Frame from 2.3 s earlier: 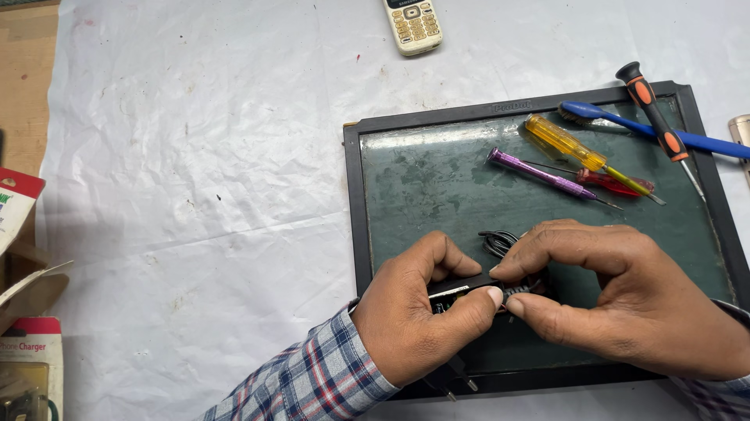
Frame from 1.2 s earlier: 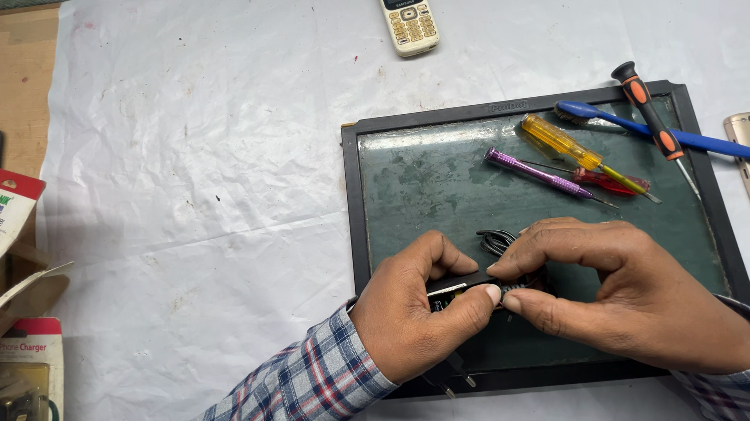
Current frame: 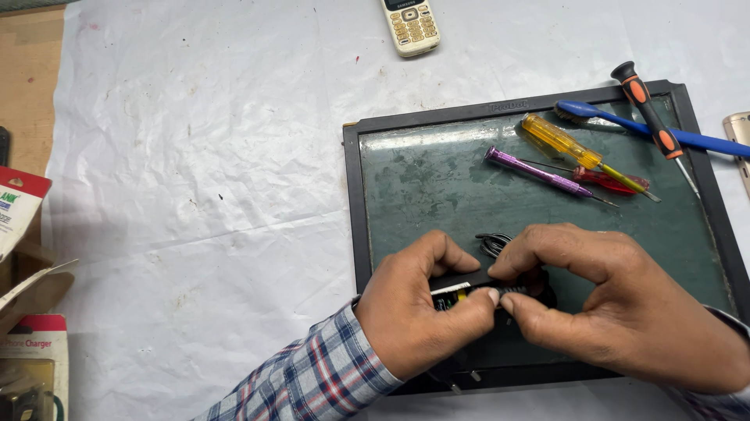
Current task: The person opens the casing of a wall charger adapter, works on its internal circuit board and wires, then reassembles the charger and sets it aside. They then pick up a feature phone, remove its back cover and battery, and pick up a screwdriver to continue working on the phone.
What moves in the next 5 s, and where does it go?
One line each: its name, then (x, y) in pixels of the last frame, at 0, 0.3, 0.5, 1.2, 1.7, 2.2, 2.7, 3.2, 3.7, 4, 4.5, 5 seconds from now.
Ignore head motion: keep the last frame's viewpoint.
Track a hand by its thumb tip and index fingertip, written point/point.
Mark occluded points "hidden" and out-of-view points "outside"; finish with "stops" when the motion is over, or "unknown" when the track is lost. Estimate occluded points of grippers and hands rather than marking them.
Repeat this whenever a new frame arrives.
black wall charger with cable: (459, 292) (471, 300) (470, 295) (477, 258) (482, 257) (475, 263) (483, 254) (491, 253) (493, 251) (491, 253) (485, 251) (492, 266)
left hand: (486, 300)/(468, 278) (495, 292)/(493, 266) (481, 262)/(497, 242) (487, 264)/(462, 208) (478, 253)/(476, 201) (476, 253)/(476, 210) (486, 265)/(478, 208) (491, 278)/(486, 217) (497, 285)/(484, 225) (495, 283)/(481, 226) (486, 264)/(473, 219) (472, 233)/(485, 235)
right hand: (510, 311)/(499, 279) (559, 312)/(566, 273) (526, 372)/(544, 317) (542, 321)/(548, 247) (571, 280)/(552, 225) (576, 305)/(557, 258) (541, 296)/(534, 263) (532, 296)/(527, 232) (528, 293)/(522, 239) (526, 296)/(515, 241) (519, 286)/(508, 227) (510, 332)/(539, 231)

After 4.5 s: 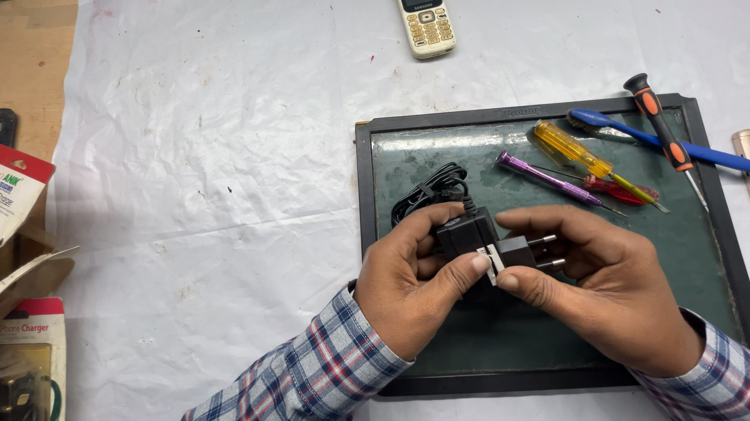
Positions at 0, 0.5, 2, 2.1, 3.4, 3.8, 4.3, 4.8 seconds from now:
black wall charger with cable: (478, 246) (485, 260) (489, 246) (491, 246) (496, 250) (494, 249) (493, 256) (506, 259)
left hand: (480, 257)/(466, 213) (467, 225)/(478, 230) (487, 256)/(477, 215) (488, 256)/(479, 214) (495, 270)/(497, 227) (496, 271)/(499, 225) (495, 261)/(489, 221) (485, 247)/(489, 214)
right hand: (510, 282)/(501, 224) (501, 326)/(536, 224) (523, 273)/(516, 222) (526, 274)/(518, 223) (528, 296)/(531, 232) (521, 294)/(523, 234) (501, 322)/(505, 230) (490, 307)/(509, 216)

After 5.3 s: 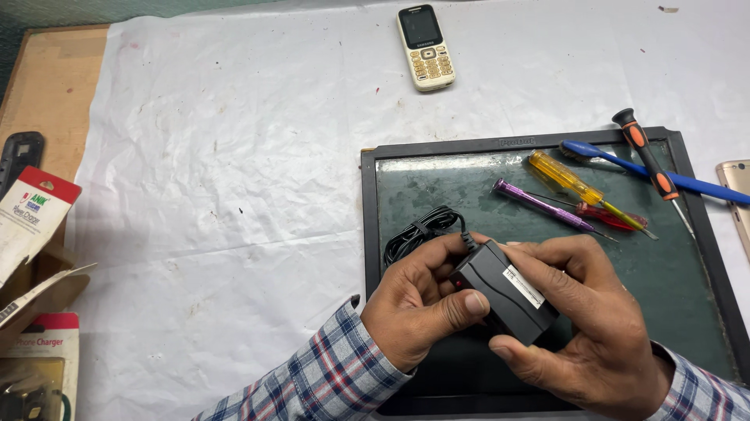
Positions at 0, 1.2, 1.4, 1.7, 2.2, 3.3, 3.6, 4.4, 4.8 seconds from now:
black wall charger with cable: (506, 292) (531, 253) (527, 260) (520, 278) (516, 284) (530, 253) (502, 250) (478, 281) (478, 298)
left hand: (480, 292)/(487, 241) (490, 280)/(448, 279) (504, 313)/(465, 202) (505, 318)/(487, 229) (504, 319)/(483, 246) (514, 314)/(489, 246) (482, 301)/(467, 197) (505, 286)/(475, 250) (502, 290)/(470, 266)
right hand: (496, 350)/(508, 252) (536, 302)/(559, 219) (551, 310)/(549, 226) (551, 325)/(540, 241) (555, 317)/(533, 250) (568, 293)/(511, 244) (554, 241)/(482, 248) (484, 321)/(514, 274) (480, 339)/(517, 308)

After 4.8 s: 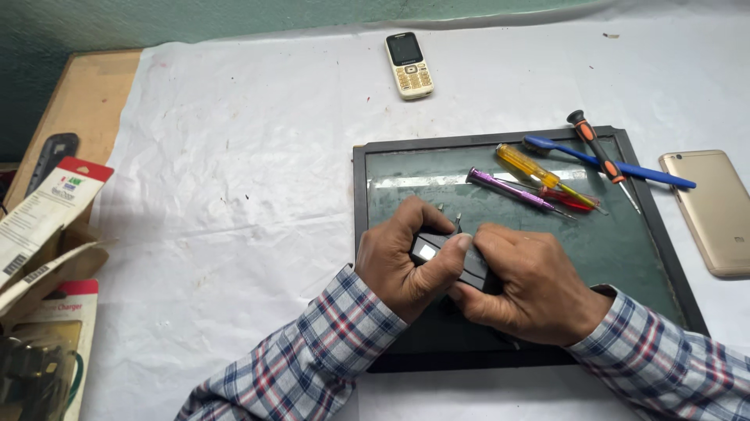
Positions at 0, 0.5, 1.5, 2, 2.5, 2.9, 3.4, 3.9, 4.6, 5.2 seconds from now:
black wall charger with cable: (450, 260) (454, 249) (449, 241) (447, 240) (448, 246) (450, 248) (447, 248) (445, 248) (412, 208) (376, 203)
left hand: (466, 244)/(443, 233) (463, 268)/(451, 213) (455, 255)/(446, 206) (448, 258)/(434, 188) (444, 264)/(446, 222) (460, 270)/(453, 218) (453, 275)/(453, 219) (454, 277)/(458, 219) (414, 212)/(402, 171) (363, 194)/(383, 183)
right hand: (453, 294)/(486, 272) (457, 288)/(478, 256) (450, 283)/(471, 248) (451, 284)/(476, 239) (453, 284)/(464, 235) (465, 279)/(477, 241) (464, 288)/(466, 238) (465, 286)/(463, 235) (542, 207)/(520, 192) (542, 184)/(554, 183)

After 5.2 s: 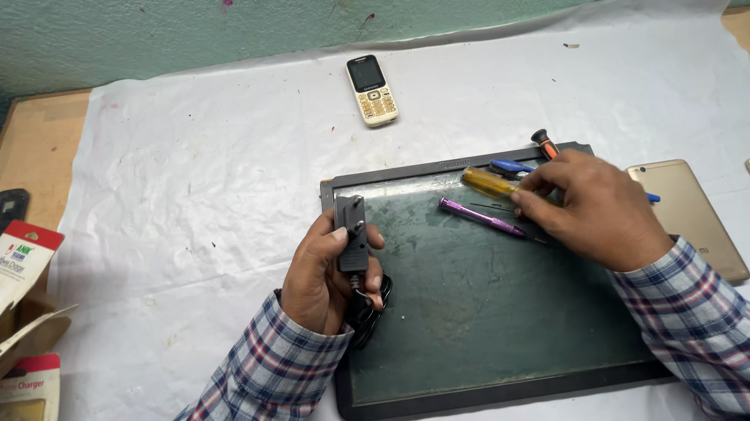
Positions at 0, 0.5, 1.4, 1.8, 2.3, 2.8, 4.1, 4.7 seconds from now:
black wall charger with cable: (353, 234) (363, 244) (398, 270) (400, 271) (400, 274) (398, 276) (392, 293) (387, 292)
yellow-handled screwdriver: (511, 192) (527, 186) stops
black and orange screwdriver: (551, 150) (547, 149) (564, 173) stops
left hand: (337, 228)/(359, 211) (343, 233)/(374, 223) (399, 273)/(413, 254) (403, 286)/(410, 253) (401, 289)/(409, 255) (404, 295)/(401, 256) (389, 285)/(409, 257) (381, 284)/(396, 252)
right hand: (520, 198)/(533, 195) (522, 205)/(527, 193) (483, 258)/(488, 263) (440, 294)/(452, 304) (430, 292)/(444, 298) (441, 316)/(433, 278) (435, 304)/(403, 276) (586, 210)/(584, 195)

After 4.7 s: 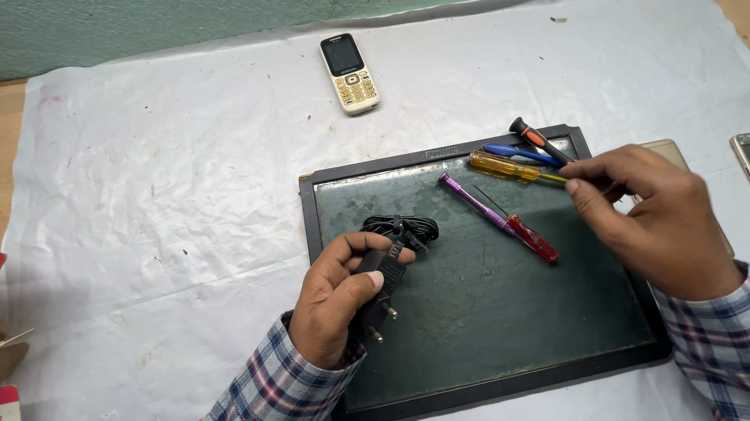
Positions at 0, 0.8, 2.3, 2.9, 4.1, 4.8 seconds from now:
black wall charger with cable: (377, 287) (380, 280) (383, 284) (378, 289) (393, 294) (391, 295)
red-handled screwdriver: (527, 234) (532, 238) (473, 298) (480, 303) (488, 301) (486, 298)
left hand: (371, 280)/(384, 243) (369, 282)/(384, 234) (382, 288)/(388, 236) (429, 327)/(393, 235) (438, 345)/(410, 243) (435, 342)/(411, 248)
right hand: (579, 193)/(576, 176) (550, 247)/(542, 231) (476, 319)/(479, 297) (482, 320)/(485, 304) (473, 324)/(480, 298) (469, 317)/(472, 305)

